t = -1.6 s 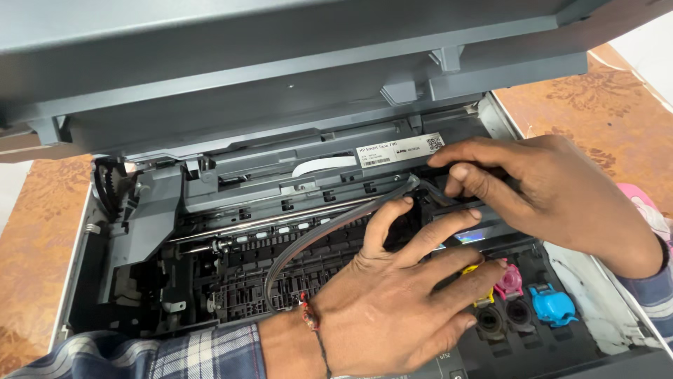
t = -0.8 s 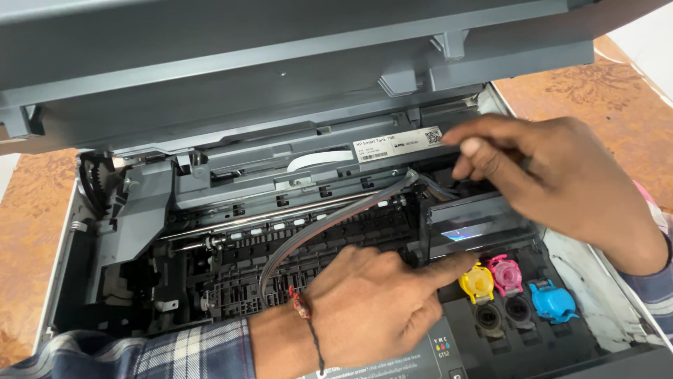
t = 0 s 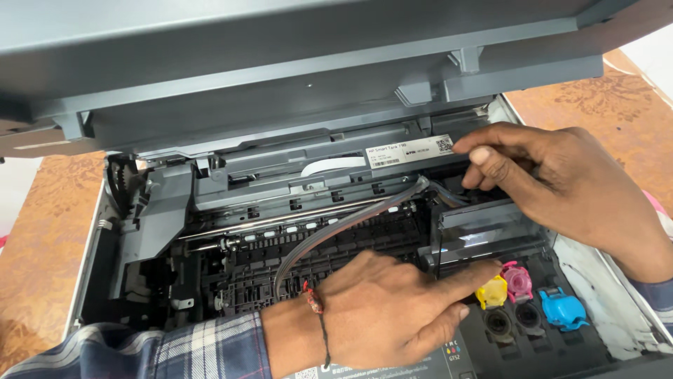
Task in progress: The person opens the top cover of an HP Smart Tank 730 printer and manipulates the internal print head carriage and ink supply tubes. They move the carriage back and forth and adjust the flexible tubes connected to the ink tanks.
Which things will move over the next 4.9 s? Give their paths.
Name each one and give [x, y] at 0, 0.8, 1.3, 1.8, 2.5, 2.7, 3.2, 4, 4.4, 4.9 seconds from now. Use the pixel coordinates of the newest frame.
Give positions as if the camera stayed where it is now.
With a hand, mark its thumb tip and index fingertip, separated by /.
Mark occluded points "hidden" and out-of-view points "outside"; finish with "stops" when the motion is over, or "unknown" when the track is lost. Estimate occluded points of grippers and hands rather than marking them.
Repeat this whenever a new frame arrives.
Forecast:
yellow ink tank cap: [492, 291] [499, 296] [487, 287] [490, 292] [487, 287] [487, 287] [493, 292] [490, 291] [474, 288] [474, 288]
left hand: [457, 315]/[494, 262] [477, 372]/[514, 296] [477, 363]/[479, 256] [477, 358]/[493, 276] [475, 361]/[477, 264] [472, 364]/[471, 265] [476, 352]/[500, 278] [480, 353]/[525, 287] [499, 358]/[505, 271] [494, 356]/[517, 264]

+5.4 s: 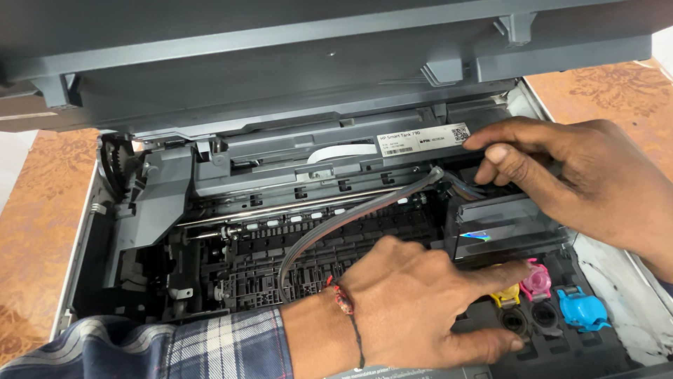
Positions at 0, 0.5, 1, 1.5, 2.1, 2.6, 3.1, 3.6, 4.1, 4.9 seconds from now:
left hand: [512, 353]/[527, 272] [505, 345]/[548, 294] [511, 347]/[553, 303] [505, 338]/[470, 265] [500, 336]/[469, 292] [500, 331]/[448, 291] [500, 332]/[487, 280] [504, 330]/[482, 277] [496, 326]/[511, 266] [498, 327]/[466, 272]

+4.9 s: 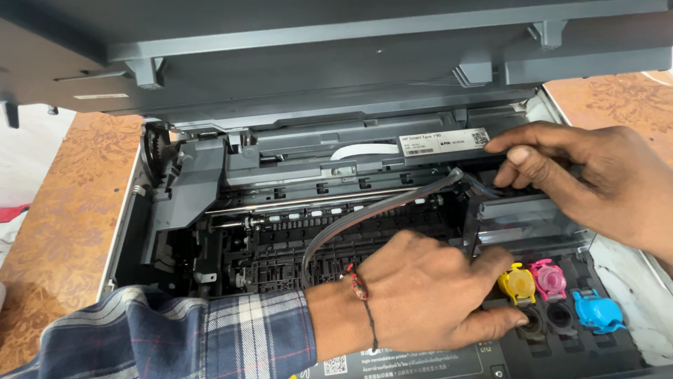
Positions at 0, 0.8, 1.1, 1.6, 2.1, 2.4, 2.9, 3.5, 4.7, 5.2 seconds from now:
yellow ink tank cap: [517, 283] [530, 292] [533, 294] [518, 282] [537, 298] [521, 286] [521, 286] [521, 286] [528, 294] [520, 285]
left hand: [516, 324]/[485, 271] [512, 317]/[551, 271] [517, 327]/[557, 284] [511, 308]/[517, 259] [512, 306]/[559, 282] [516, 311]/[533, 250] [495, 309]/[546, 257] [499, 311]/[553, 263] [518, 325]/[554, 282] [517, 318]/[484, 264]

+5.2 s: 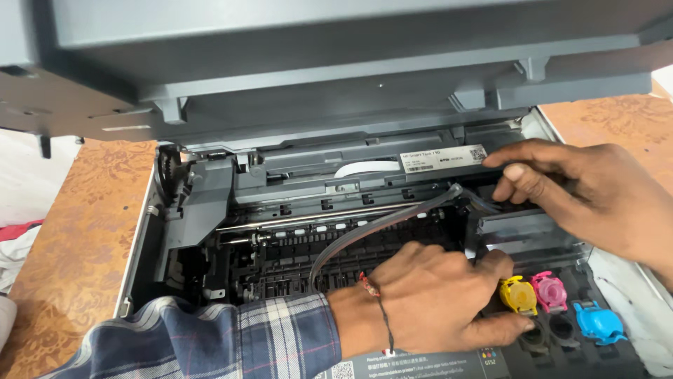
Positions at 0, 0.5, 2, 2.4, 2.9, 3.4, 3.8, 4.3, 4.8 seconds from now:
yellow ink tank cap: [518, 295] [525, 300] [521, 296] [530, 303] [523, 297] [515, 295] [519, 296] [510, 296] [510, 296]
left hand: [516, 327]/[484, 275] [499, 312]/[526, 280] [504, 319]/[527, 280] [512, 315]/[557, 289] [511, 315]/[537, 281] [511, 311]/[489, 276] [504, 311]/[519, 277] [514, 318]/[526, 275] [506, 331]/[522, 265]
right hand: [512, 173]/[492, 160] [512, 175]/[493, 164] [519, 179]/[485, 126] [512, 175]/[487, 163] [510, 174]/[489, 169] [508, 176]/[486, 166] stops

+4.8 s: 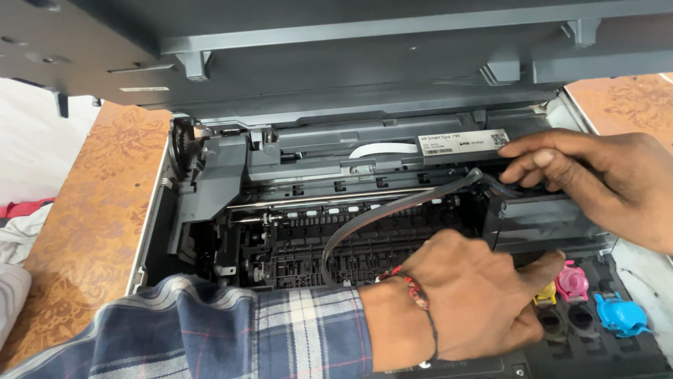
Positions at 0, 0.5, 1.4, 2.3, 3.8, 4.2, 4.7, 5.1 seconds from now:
magenta ink tank cap: [572, 282] [586, 286] [599, 296] [592, 296] [590, 291] [589, 289] [577, 283] [587, 289]
left hand: [530, 323]/[549, 256] [526, 321]/[608, 282] [529, 322]/[613, 289] [528, 324]/[605, 283] [521, 320]/[602, 282] [528, 317]/[598, 276] [524, 316]/[550, 266] [523, 316]/[603, 279]

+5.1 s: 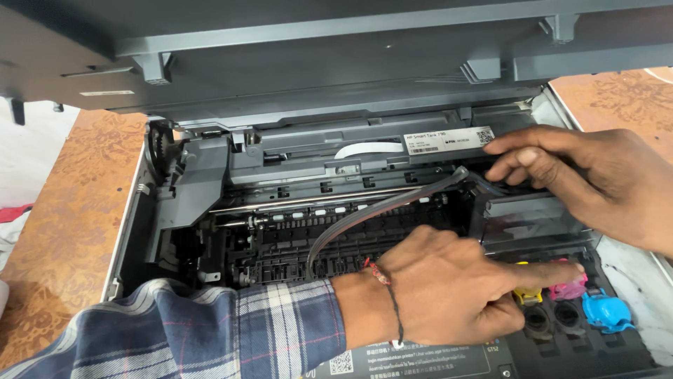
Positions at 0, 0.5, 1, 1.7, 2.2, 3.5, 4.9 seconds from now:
left hand: [506, 313]/[583, 273] [509, 309]/[574, 265] [508, 306]/[497, 258] [508, 312]/[541, 268] [516, 315]/[539, 270] [519, 318]/[549, 268] [498, 297]/[577, 275]

